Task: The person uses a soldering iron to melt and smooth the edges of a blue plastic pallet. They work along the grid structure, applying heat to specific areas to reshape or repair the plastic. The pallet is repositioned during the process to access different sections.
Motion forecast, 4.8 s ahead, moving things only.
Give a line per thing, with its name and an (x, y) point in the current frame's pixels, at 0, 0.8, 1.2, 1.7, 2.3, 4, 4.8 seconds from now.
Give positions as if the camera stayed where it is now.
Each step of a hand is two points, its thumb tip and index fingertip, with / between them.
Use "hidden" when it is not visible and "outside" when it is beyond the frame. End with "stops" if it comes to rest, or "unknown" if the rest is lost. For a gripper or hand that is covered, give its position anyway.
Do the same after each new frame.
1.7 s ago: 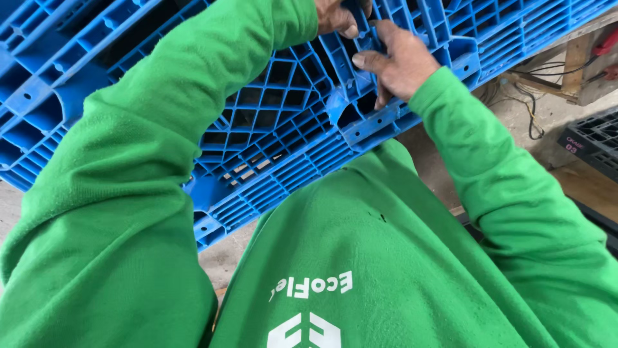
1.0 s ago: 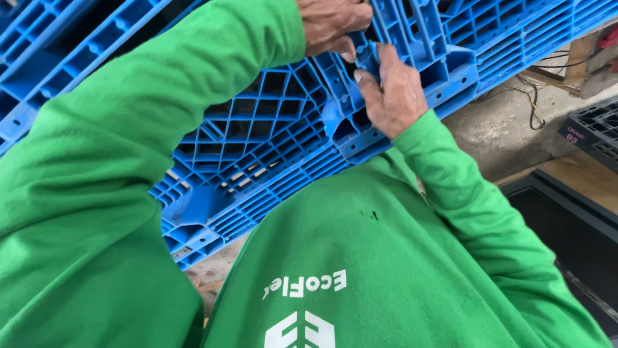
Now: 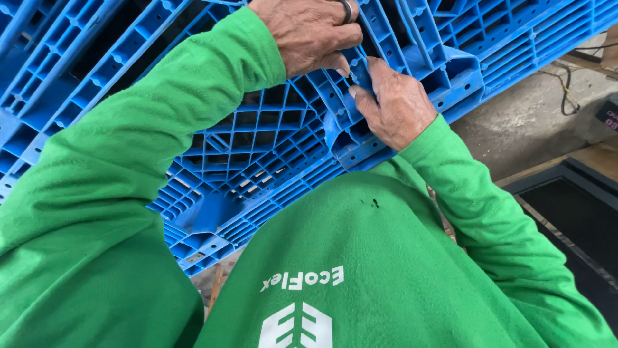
left hand: (344, 74)/(340, 38) (342, 59)/(346, 24) (337, 64)/(292, 11) (336, 75)/(328, 70) (306, 73)/(281, 59) (213, 115)/(193, 98) (212, 118)/(186, 104)
right hand: (355, 94)/(367, 66) (379, 77)/(362, 53) (377, 80)/(363, 68) (369, 93)/(353, 72) (293, 60)/(311, 59) outside (390, 213)/(380, 157)

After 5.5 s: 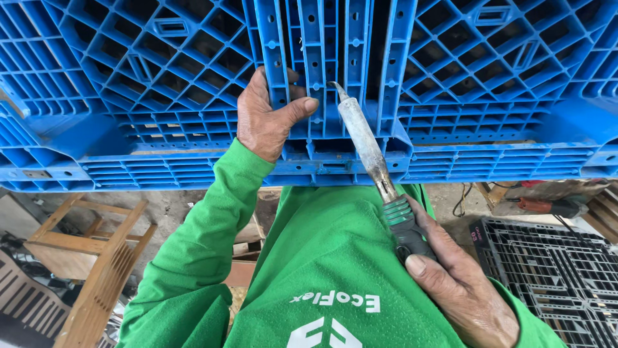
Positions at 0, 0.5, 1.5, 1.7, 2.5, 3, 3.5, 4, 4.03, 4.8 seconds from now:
left hand: (314, 104)/(294, 80) (311, 105)/(293, 81) (316, 107)/(297, 86) (316, 106)/(302, 85) (318, 107)/(303, 86) (319, 109)/(304, 87) (321, 108)/(306, 85) (319, 109)/(304, 87) (319, 109)/(304, 86) (327, 107)/(312, 88)
right hand: (411, 262)/(406, 210) (391, 268)/(393, 199) (406, 269)/(395, 215) (400, 267)/(391, 216) (406, 264)/(392, 219) (404, 263)/(391, 224) (405, 263)/(392, 219) (407, 267)/(395, 227) (407, 267)/(395, 227) (407, 265)/(397, 223)

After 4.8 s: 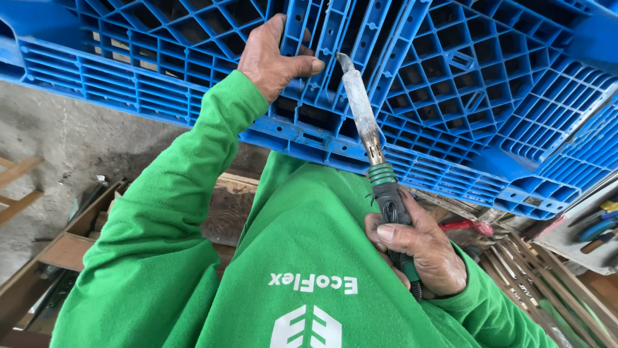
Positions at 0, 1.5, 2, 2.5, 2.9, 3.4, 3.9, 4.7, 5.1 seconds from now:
soldering iron with green and black handle: (380, 167) (381, 164) (393, 162) (405, 159) (402, 158) (400, 153) (405, 166) stops
left hand: (319, 67)/(305, 42) (322, 65)/(305, 42) (318, 69)/(307, 34) (320, 81)/(312, 38) (322, 78)/(306, 23) (318, 81)/(311, 33) (325, 82)/(314, 28) stops
right hand: (387, 232)/(373, 194) (389, 226)/(373, 181) (396, 218)/(408, 166) (412, 195)/(419, 166) (410, 192)/(416, 164) (410, 187)/(414, 159) (419, 209)/(412, 168) (425, 196)/(403, 173) (422, 194)/(400, 177)

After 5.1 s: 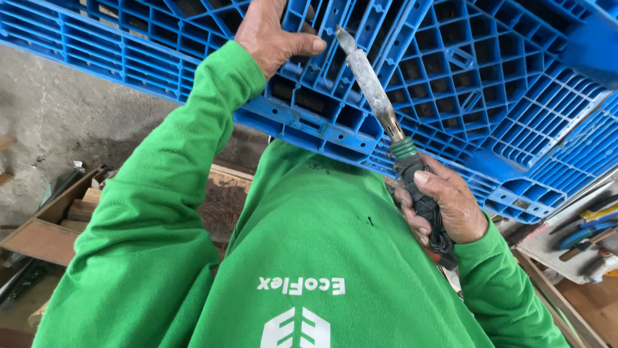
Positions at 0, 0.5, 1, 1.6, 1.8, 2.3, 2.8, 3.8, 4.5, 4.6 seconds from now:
soldering iron with green and black handle: (401, 143) (419, 140) (438, 110) (427, 85) (424, 82) (423, 82) (416, 74) (414, 69) stops
left hand: (319, 49)/outside (319, 50)/(315, 4) (317, 45)/outside (316, 50)/(302, 18) (317, 52)/(304, 20) (315, 51)/(300, 23) (309, 27)/(311, 7) (311, 40)/(307, 10) stops
right hand: (422, 174)/(398, 158) (419, 188)/(434, 135) (482, 167)/(454, 123) (487, 141)/(445, 99) (478, 137)/(440, 94) (469, 140)/(432, 89) (466, 123)/(433, 76) (460, 121)/(429, 76) stops

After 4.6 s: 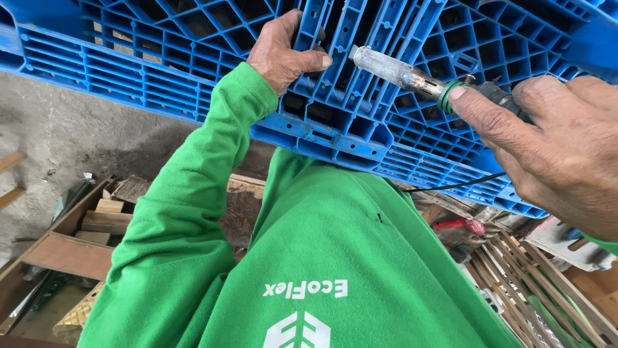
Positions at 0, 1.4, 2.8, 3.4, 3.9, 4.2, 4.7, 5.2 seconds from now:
soldering iron with green and black handle: (438, 92) (421, 157) (377, 168) (372, 169) (371, 165) (365, 168) (365, 170) (359, 177)
left hand: (329, 60)/(322, 34) (305, 52)/(296, 23) (308, 41)/(304, 35) (327, 33)/outside (333, 60)/(359, 3) (353, 54)/(403, 7) (340, 67)/(417, 5) (347, 60)/(410, 13)
right hand: (486, 141)/(455, 97) (437, 205)/(439, 165) (386, 213)/(395, 169) (371, 221)/(388, 173) (364, 212)/(376, 175) (358, 214)/(370, 176) (357, 218)/(372, 176) (356, 224)/(363, 190)

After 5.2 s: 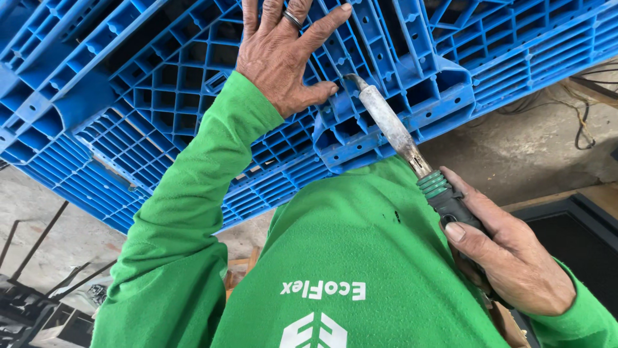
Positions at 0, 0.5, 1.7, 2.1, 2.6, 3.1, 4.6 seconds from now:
soldering iron with green and black handle: (427, 176) (428, 176) (430, 187) (432, 181) (428, 181) (427, 174) (413, 151)
left hand: (334, 90)/(347, 9) (339, 97)/(336, 3) (317, 110)/(313, 81) (336, 112)/(317, 61) (340, 110)/(319, 37) (345, 100)/(321, 25) (265, 79)/(229, 50)
right hand: (452, 230)/(446, 183) (460, 226)/(446, 180) (461, 239)/(448, 190) (464, 233)/(449, 184) (457, 230)/(435, 182) (453, 218)/(437, 170) (451, 189)/(431, 147)

